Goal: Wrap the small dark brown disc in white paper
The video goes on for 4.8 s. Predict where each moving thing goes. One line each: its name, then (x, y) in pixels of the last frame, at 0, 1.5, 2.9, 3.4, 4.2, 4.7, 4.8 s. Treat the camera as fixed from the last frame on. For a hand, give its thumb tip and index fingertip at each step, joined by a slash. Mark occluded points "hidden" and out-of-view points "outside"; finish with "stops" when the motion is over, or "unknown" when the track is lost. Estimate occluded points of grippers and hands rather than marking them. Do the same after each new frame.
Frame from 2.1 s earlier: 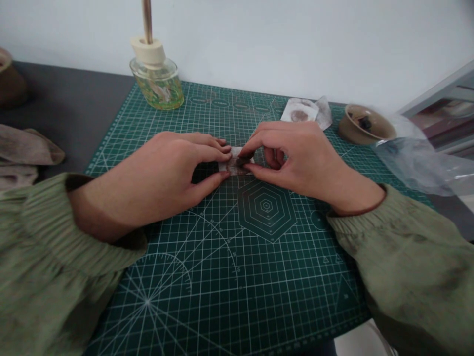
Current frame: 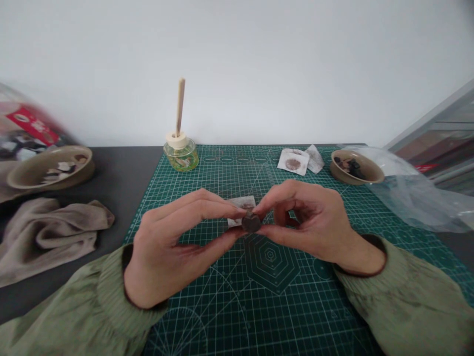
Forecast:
small dark brown disc: (251, 222) (243, 215) (252, 222) (253, 222) (252, 235) stops
left hand: (239, 223)/(244, 223) (235, 222)/(243, 209) (247, 225)/(244, 222) (255, 228)/(241, 223) (261, 244)/(243, 231) stops
right hand: (247, 233)/(254, 223) (254, 214)/(241, 213) (250, 253)/(251, 217) (250, 259)/(254, 221) (254, 274)/(255, 227) (260, 277)/(256, 226) (260, 277)/(257, 227)

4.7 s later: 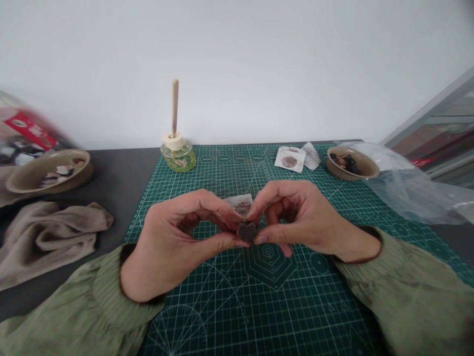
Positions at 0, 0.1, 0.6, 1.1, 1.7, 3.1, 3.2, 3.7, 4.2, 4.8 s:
small dark brown disc: (247, 232) (247, 233) (247, 231) (247, 230) (258, 271) (245, 207) (245, 209) (243, 210) (250, 208) (246, 213)
left hand: (256, 239)/(236, 227) (255, 238)/(237, 228) (255, 237)/(237, 230) (251, 235)/(237, 228) (272, 274)/(250, 265) (234, 221)/(240, 210) (233, 221)/(240, 209) (234, 221)/(244, 215) (234, 221)/(245, 213) (231, 221)/(239, 210)
right hand: (254, 270)/(250, 222) (254, 270)/(251, 222) (252, 267)/(251, 222) (253, 269)/(250, 222) (257, 283)/(253, 259) (247, 213)/(244, 208) (246, 212)/(244, 208) (244, 214)/(243, 210) (245, 212)/(245, 209) (245, 215)/(244, 213)

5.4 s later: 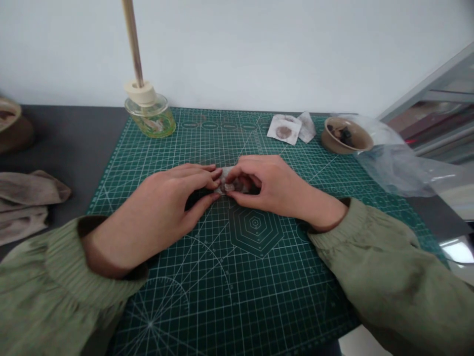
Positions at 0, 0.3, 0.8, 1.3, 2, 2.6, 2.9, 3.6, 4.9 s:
small dark brown disc: (229, 187) (234, 175) (231, 185) (232, 189) (237, 175) (232, 181) (232, 181) (232, 182) (229, 185)
left hand: (217, 194)/(224, 183) (223, 186)/(224, 171) (227, 186)/(223, 184) (225, 189)/(226, 186) (220, 186)/(225, 178) (220, 193)/(228, 179) stops
right hand: (233, 189)/(232, 187) (230, 201)/(233, 175) (233, 214)/(231, 176) (235, 216)/(233, 179) (230, 205)/(238, 172) (233, 186)/(231, 182) (232, 187)/(230, 183) stops

